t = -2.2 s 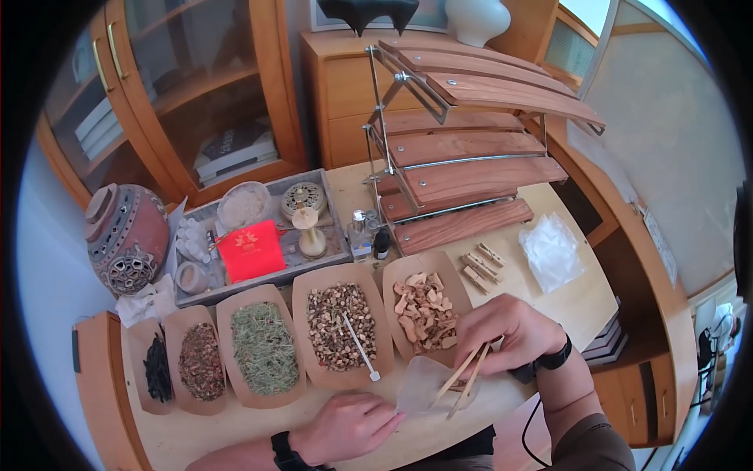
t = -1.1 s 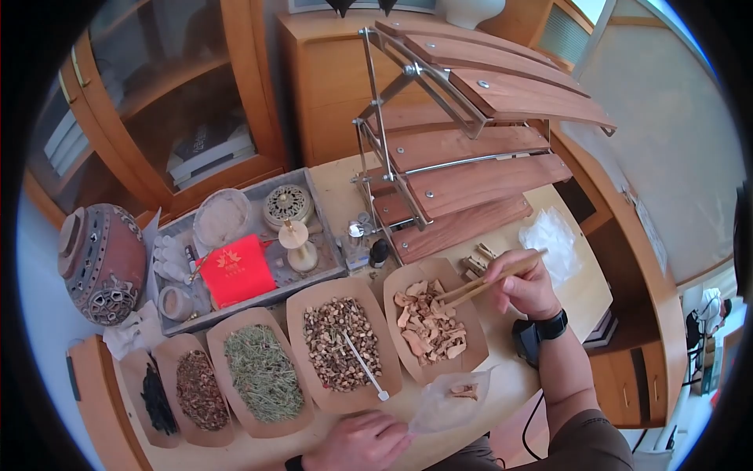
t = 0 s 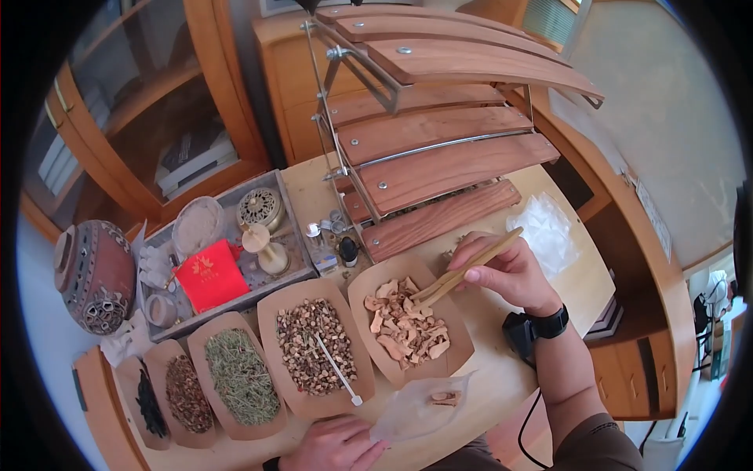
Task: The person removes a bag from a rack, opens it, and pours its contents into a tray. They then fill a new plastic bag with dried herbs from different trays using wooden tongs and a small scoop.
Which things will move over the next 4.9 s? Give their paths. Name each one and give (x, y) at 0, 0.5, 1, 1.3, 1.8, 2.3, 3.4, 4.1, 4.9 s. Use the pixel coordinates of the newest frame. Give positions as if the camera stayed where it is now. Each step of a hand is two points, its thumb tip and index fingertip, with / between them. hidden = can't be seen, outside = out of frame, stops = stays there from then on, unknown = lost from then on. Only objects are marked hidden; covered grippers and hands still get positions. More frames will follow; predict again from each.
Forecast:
wooden tongs: (468, 268) (467, 283) (473, 300) (474, 303) (469, 308) (467, 295) (467, 270) (468, 270) (495, 329)
right hand: (467, 276)/(454, 266) (468, 293)/(455, 282) (478, 320)/(466, 305) (484, 324)/(471, 315) (482, 329)/(470, 322) (476, 310)/(467, 299) (473, 274)/(469, 265) (469, 274)/(464, 263) (531, 323)/(511, 311)

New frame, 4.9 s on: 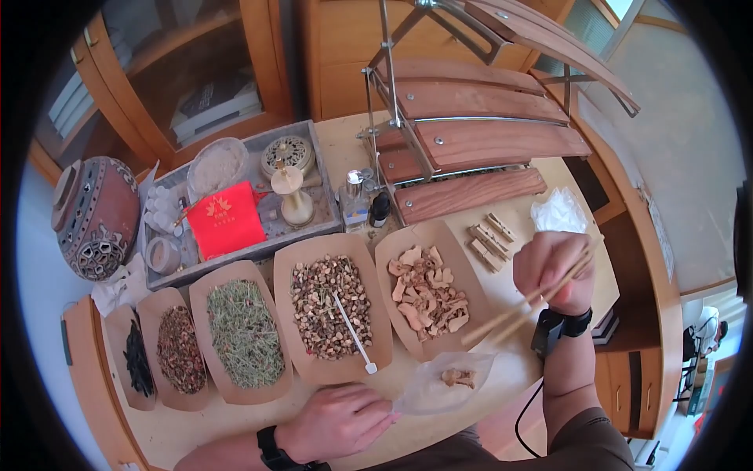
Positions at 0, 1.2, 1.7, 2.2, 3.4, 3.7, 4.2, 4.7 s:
wooden tongs: (532, 300) (491, 288) (501, 269) (505, 260) (514, 255) (550, 308) (547, 296) (490, 318)
translucent sachet bag: (445, 383) (450, 400) (453, 398) (449, 399) (450, 395) stops
left hand: (394, 418)/(382, 415) (384, 412)/(390, 396) (386, 411)/(388, 399) (382, 410)/(387, 397) (381, 410)/(384, 400) stops
right hand: (568, 297)/(548, 285) (486, 298)/(484, 287) (500, 275)/(499, 264) (500, 268)/(500, 257) (509, 260)/(510, 253) (580, 303)/(565, 290) (569, 296)/(554, 284) (501, 336)/(490, 329)

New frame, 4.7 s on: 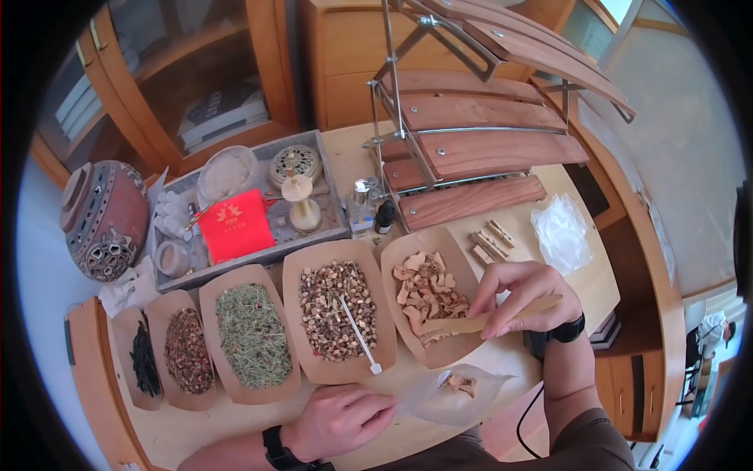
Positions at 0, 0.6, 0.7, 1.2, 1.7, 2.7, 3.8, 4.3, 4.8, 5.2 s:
wooden tongs: (489, 319) (489, 306) (491, 311) (482, 318) (482, 294) (481, 301) (491, 248) (485, 255) (498, 253) (501, 254)
long dried root slice: hidden hidden hidden hidden hidden (410, 297) (412, 280) (409, 285) (423, 290) (427, 288)
right hand: (501, 336)/(489, 330) (492, 326)/(486, 311) (498, 330)/(489, 319) (491, 334)/(480, 329) (485, 312)/(482, 300) (485, 317)/(479, 307) (495, 250)/(491, 238) (490, 257)/(486, 242) (501, 250)/(498, 239) (504, 254)/(500, 244)

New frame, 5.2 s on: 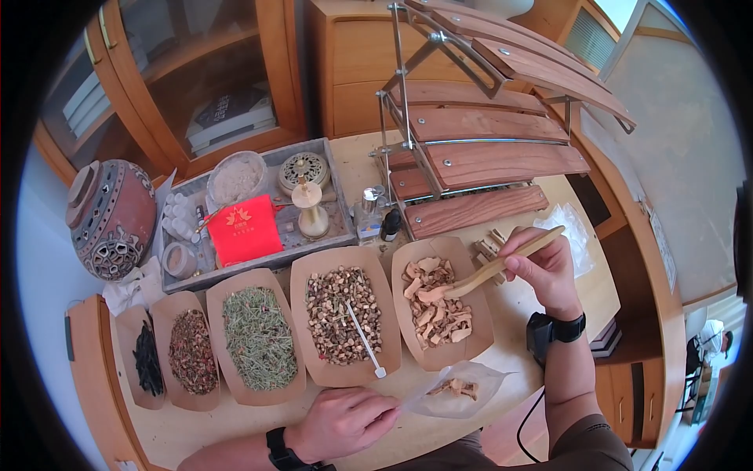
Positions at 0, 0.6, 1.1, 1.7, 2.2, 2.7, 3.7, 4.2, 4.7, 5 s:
wooden tongs: (504, 261) (507, 260) (511, 258) (511, 264) (509, 263) (506, 263) (506, 267) (506, 277) (501, 287) (494, 291)
long dried root slice: (432, 294) (435, 292) (448, 288) (448, 293) (448, 293) (448, 293) (448, 293) (448, 293) (438, 315) (435, 315)
right hand: (506, 261)/(503, 252) (510, 257)/(508, 249) (512, 256)/(509, 247) (508, 267)/(506, 258) (509, 267)/(506, 261) (505, 265)/(501, 256) (507, 273)/(505, 262) (505, 287)/(505, 275) (502, 300)/(502, 285) (503, 300)/(501, 285)

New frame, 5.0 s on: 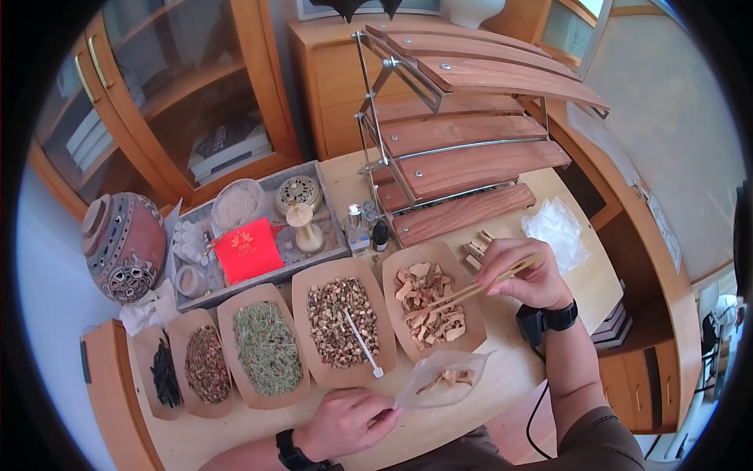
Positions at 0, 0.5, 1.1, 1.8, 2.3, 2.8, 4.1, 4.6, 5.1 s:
wooden tongs: (478, 288) (521, 307) (500, 286) (471, 293) (471, 300) stops
translucent sachet bag: (444, 378) (443, 381) (448, 391) (451, 398) (451, 396) hidden (451, 394) (451, 394) hidden
long dried root slice: (416, 313) (454, 360) hidden hidden hidden hidden hidden hidden hidden
right hand: (487, 296)/(484, 282) (552, 303)/(541, 290) (511, 290)/(509, 278) (476, 306)/(468, 295) stops

